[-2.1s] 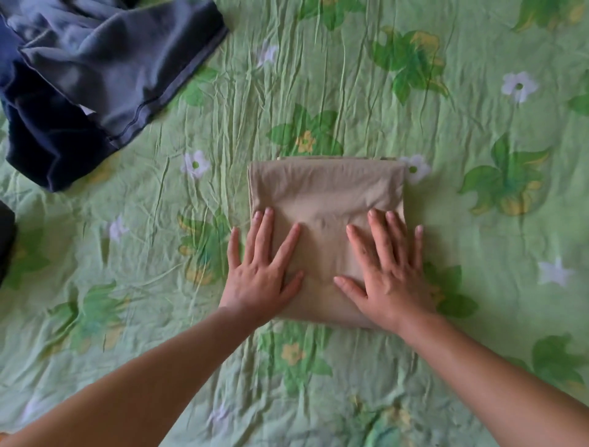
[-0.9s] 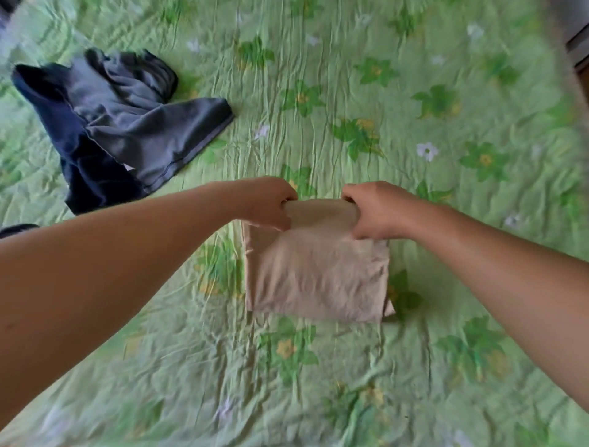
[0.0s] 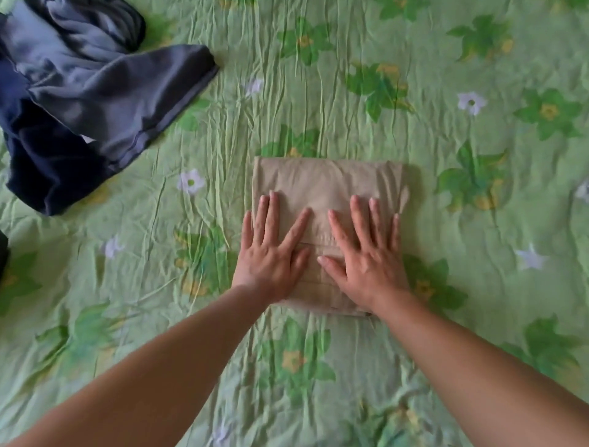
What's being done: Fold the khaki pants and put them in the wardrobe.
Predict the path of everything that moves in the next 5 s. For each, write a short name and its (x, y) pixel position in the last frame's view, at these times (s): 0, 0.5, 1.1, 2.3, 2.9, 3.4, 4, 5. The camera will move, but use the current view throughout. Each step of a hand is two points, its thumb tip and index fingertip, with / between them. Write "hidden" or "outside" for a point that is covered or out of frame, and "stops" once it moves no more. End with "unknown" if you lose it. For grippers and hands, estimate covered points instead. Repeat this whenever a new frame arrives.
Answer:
left hand: (307, 245)/(302, 206) (306, 209)/(302, 172) (291, 263)/(279, 225) unknown
right hand: (324, 254)/(337, 209) (321, 213)/(337, 170) (336, 269)/(361, 234) unknown

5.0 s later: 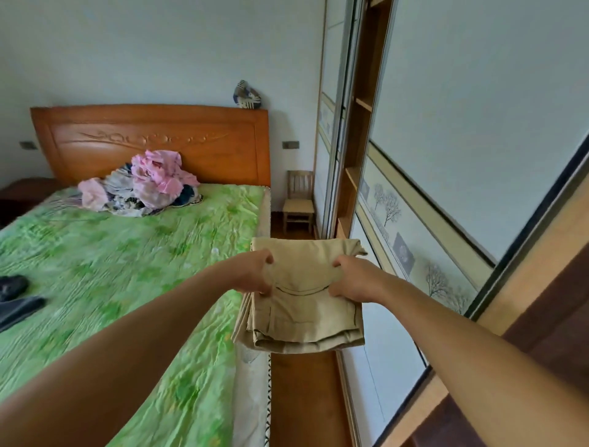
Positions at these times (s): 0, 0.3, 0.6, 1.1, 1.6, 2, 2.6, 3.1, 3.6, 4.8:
khaki pants: (302, 295) (299, 255) (294, 213) (289, 165) (300, 116) (330, 101) (381, 96) (407, 109) stops
left hand: (269, 292)/(272, 259) (272, 251)/(273, 229) (272, 209)/(273, 193) (270, 156)/(269, 145) (287, 103)/(287, 99) (319, 88)/(321, 86) (378, 84)/(383, 83) (406, 99)/(416, 99) (409, 104)/(425, 104) (399, 103)/(415, 103)
right hand: (329, 290)/(331, 266) (317, 245)/(321, 230) (307, 201)/(311, 192) (301, 150)/(305, 144) (311, 101)/(314, 100) (342, 90)/(344, 87) (392, 88)/(397, 89) (420, 104)/(431, 107) (414, 104)/(438, 108) (403, 108)/(419, 111)

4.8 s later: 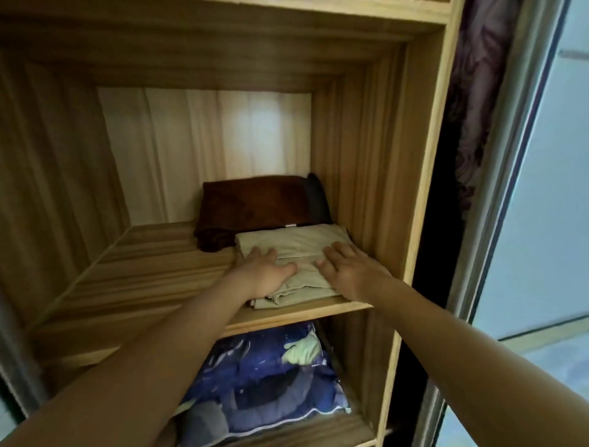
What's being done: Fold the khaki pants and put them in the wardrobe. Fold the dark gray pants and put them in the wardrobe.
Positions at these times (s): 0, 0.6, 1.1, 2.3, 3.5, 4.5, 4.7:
left hand: (301, 262)/(275, 247) (453, 379)/(442, 340) outside outside outside unknown
right hand: (320, 264)/(323, 252) (553, 439)/(555, 395) outside outside outside unknown

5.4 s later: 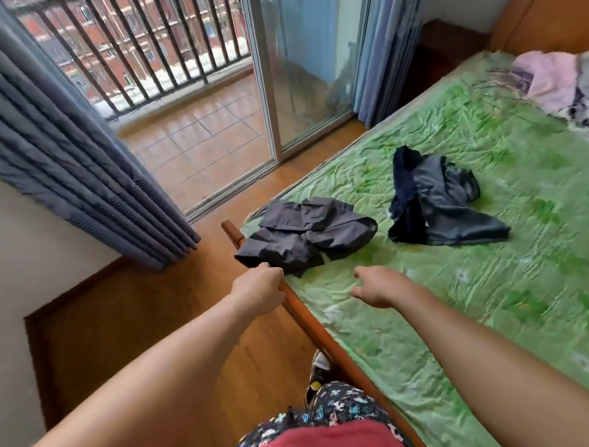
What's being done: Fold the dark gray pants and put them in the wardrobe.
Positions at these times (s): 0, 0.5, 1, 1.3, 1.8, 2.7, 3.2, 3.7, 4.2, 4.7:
dark gray pants: (306, 232) (306, 232) (306, 232) (313, 231) (331, 217) (436, 154) (463, 160) (465, 142) (457, 156) (467, 137)
left hand: (284, 289)/(286, 281) (286, 249)/(289, 245) (288, 246)/(297, 235) (300, 242)/(309, 229) (337, 194)/(333, 194) (497, 19)/(494, 26) (501, 84)/(499, 64) (504, 54)/(516, 46) (539, 22)/(551, 19) (510, 39)/(535, 28)
right hand: (352, 288)/(357, 276) (330, 260)/(335, 260) (308, 247)/(319, 254) (318, 240)/(318, 240) (363, 182)/(354, 188) (473, 98)/(476, 104) (543, 46)/(550, 46) (568, 32)/outside (517, 106)/(534, 82) (547, 65)/(551, 60)

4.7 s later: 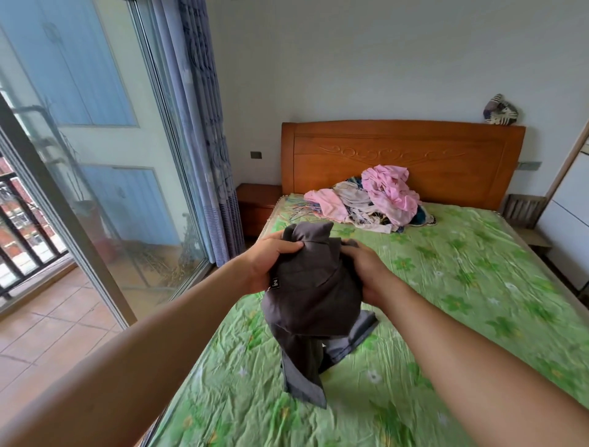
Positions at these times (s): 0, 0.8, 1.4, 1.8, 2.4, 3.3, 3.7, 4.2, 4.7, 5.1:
dark gray pants: (315, 304) (330, 318) (328, 331) (328, 335) (343, 336) (351, 342) (327, 352) (327, 333) (314, 299) (297, 263)
left hand: (304, 249)/(312, 237) (316, 248)/(330, 230) (314, 249)/(313, 244) (317, 271)/(315, 265) (306, 276)/(308, 257) (304, 273)/(308, 272) (264, 288)/(251, 279) (226, 251)/(226, 255) (206, 211)/(212, 218) (187, 134)/(181, 134)
right hand: (331, 250)/(330, 246) (341, 224)/(321, 209) (347, 249)/(345, 248) (339, 240)/(345, 248) (375, 229)/(391, 237) (400, 234)/(403, 245) (386, 258)/(408, 269) (397, 245)/(411, 247) (419, 219)/(441, 223) (426, 137)/(441, 157)

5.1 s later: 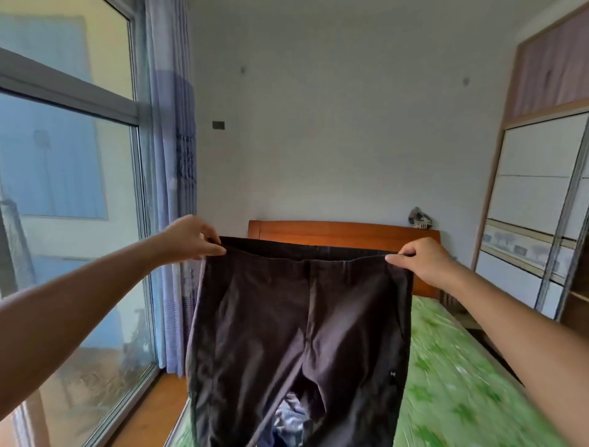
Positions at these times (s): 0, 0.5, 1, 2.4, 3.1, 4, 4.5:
dark gray pants: (302, 350) (305, 348) (343, 339) (469, 343) (461, 339) (430, 331) (394, 321)
left hand: (224, 251)/(219, 250) (213, 237)/(208, 244) (255, 226)/(252, 233) (448, 271)/(450, 242) (393, 257)/(404, 240) (423, 222)/(423, 211) (381, 206)/(379, 195)
right hand: (384, 257)/(394, 269) (405, 254)/(415, 266) (433, 242)/(449, 243) (448, 257)/(451, 253) (484, 258)/(489, 237) (465, 323)/(462, 326) (439, 304)/(434, 300)

